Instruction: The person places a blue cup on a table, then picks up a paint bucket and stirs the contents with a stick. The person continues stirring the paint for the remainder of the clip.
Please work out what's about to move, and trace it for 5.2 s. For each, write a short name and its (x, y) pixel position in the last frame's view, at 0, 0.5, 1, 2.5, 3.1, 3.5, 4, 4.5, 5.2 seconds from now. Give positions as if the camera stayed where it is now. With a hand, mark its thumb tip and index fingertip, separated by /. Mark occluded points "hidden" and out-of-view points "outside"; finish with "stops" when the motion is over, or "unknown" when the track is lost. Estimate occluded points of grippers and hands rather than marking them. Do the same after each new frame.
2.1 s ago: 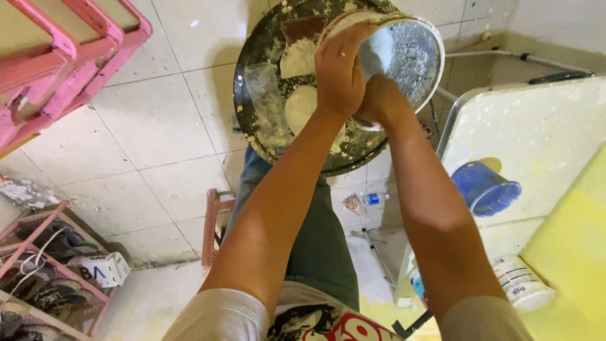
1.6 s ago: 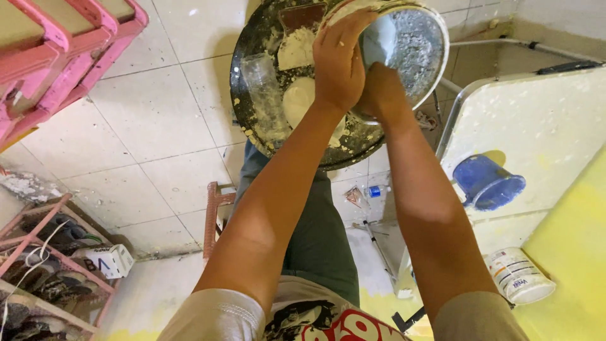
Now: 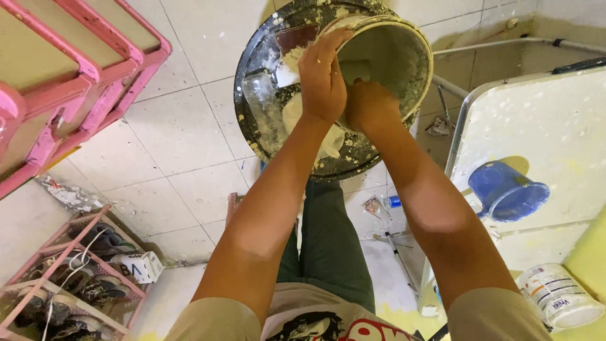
black-handled putty knife: (358, 78) (352, 74) (365, 87) (362, 90) (362, 89) (362, 88) (361, 76) (339, 81) (338, 79)
left hand: (330, 60)/(347, 34) (325, 59)/(343, 32) (327, 54)/(344, 30) (327, 56)/(342, 34) (323, 53)/(332, 37) (324, 52)/(332, 33) (325, 52)/(333, 35) (323, 50)/(336, 29) (321, 51)/(339, 32)
right hand: (347, 107)/(359, 92) (338, 103)/(349, 91) (365, 110)/(366, 95) (372, 109)/(372, 99) (367, 103)/(357, 90) (380, 106)/(373, 92) (384, 90)/(384, 85) (355, 77)/(354, 74) (349, 100)/(350, 101)

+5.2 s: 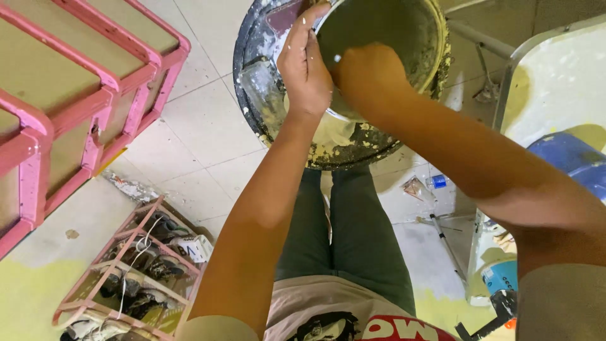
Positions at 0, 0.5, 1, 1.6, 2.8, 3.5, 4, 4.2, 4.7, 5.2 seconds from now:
white paint bucket: (377, 53) (378, 56) (380, 57) (388, 57) (373, 45) (373, 40) (372, 38) (377, 40) (380, 50) (381, 62)
black-handled putty knife: (337, 60) (364, 44) (381, 45) (382, 37) (378, 63) (383, 42) (362, 74) (364, 47) (364, 50) (357, 51)
left hand: (307, 32)/(324, 7) (309, 33)/(322, 12) (316, 36)/(320, 12) (321, 30)/(326, 20) (318, 31)/(334, 6) (318, 32)/(334, 8) (318, 29)/(334, 8) (318, 30)/(331, 7) (318, 34)/(330, 7) (312, 36)/(317, 35)
right hand: (353, 81)/(355, 82) (351, 85)/(368, 58) (373, 69)/(375, 61) (358, 57)/(371, 54) (369, 77)/(378, 71) (373, 78)/(385, 55) (359, 83)/(364, 67) (366, 75)/(368, 59) (380, 67)/(362, 47) (376, 61)/(373, 55)

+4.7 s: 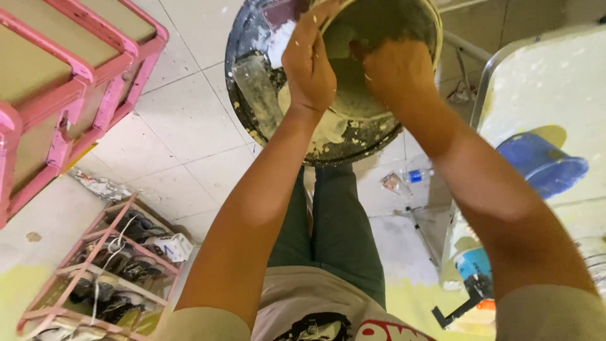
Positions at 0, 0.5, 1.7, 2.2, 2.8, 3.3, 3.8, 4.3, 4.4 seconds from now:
white paint bucket: (377, 51) (387, 65) (376, 59) (373, 63) (377, 64) (376, 63) (370, 63) (367, 63) (364, 65)
black-handled putty knife: (358, 49) (357, 51) (357, 61) (358, 66) (366, 63) (364, 59) (357, 60) (365, 56) (374, 51)
left hand: (315, 33)/(329, 6) (309, 34)/(314, 34) (309, 31)/(321, 9) (309, 34)/(320, 14) (311, 35)/(318, 11) (312, 36)/(315, 11) (313, 42)/(330, 17) stops
right hand: (374, 66)/(356, 46) (370, 60)/(367, 55) (383, 79)/(381, 82) (376, 81)/(379, 82) (395, 77)/(386, 80) (389, 76)/(383, 78) (377, 73)/(374, 74) (387, 80)/(391, 77) (390, 86)/(390, 73)

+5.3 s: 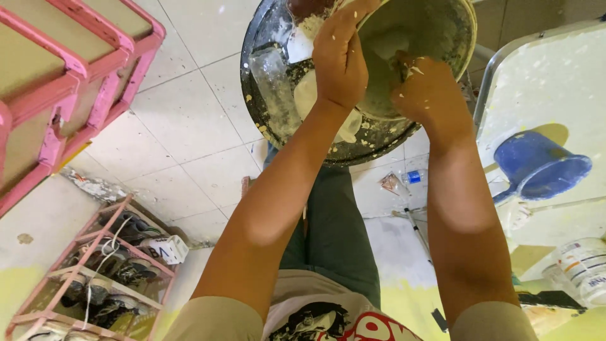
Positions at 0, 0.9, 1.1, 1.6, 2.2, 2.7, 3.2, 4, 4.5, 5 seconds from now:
white paint bucket: (409, 52) (530, 84) stops
black-handled putty knife: (398, 57) (514, 91) (539, 124) stops
left hand: (351, 28)/(367, 7) (380, 95)/(385, 71) (387, 106)/(389, 78) (395, 140)/(399, 108) (390, 177)/(396, 143) (386, 188)/(387, 145) (375, 199)/(361, 157) (265, 232)/(201, 208) (184, 236)/(122, 217) (115, 267)/(48, 257)
right hand: (396, 86)/(395, 67) (436, 104)/(448, 77) (437, 107)/(451, 78) (449, 128)/(460, 97) (474, 165)/(498, 129) (452, 173)/(476, 136) (426, 163)/(429, 119) (269, 225)/(219, 209) (180, 235)/(113, 222) (82, 284)/(7, 279)

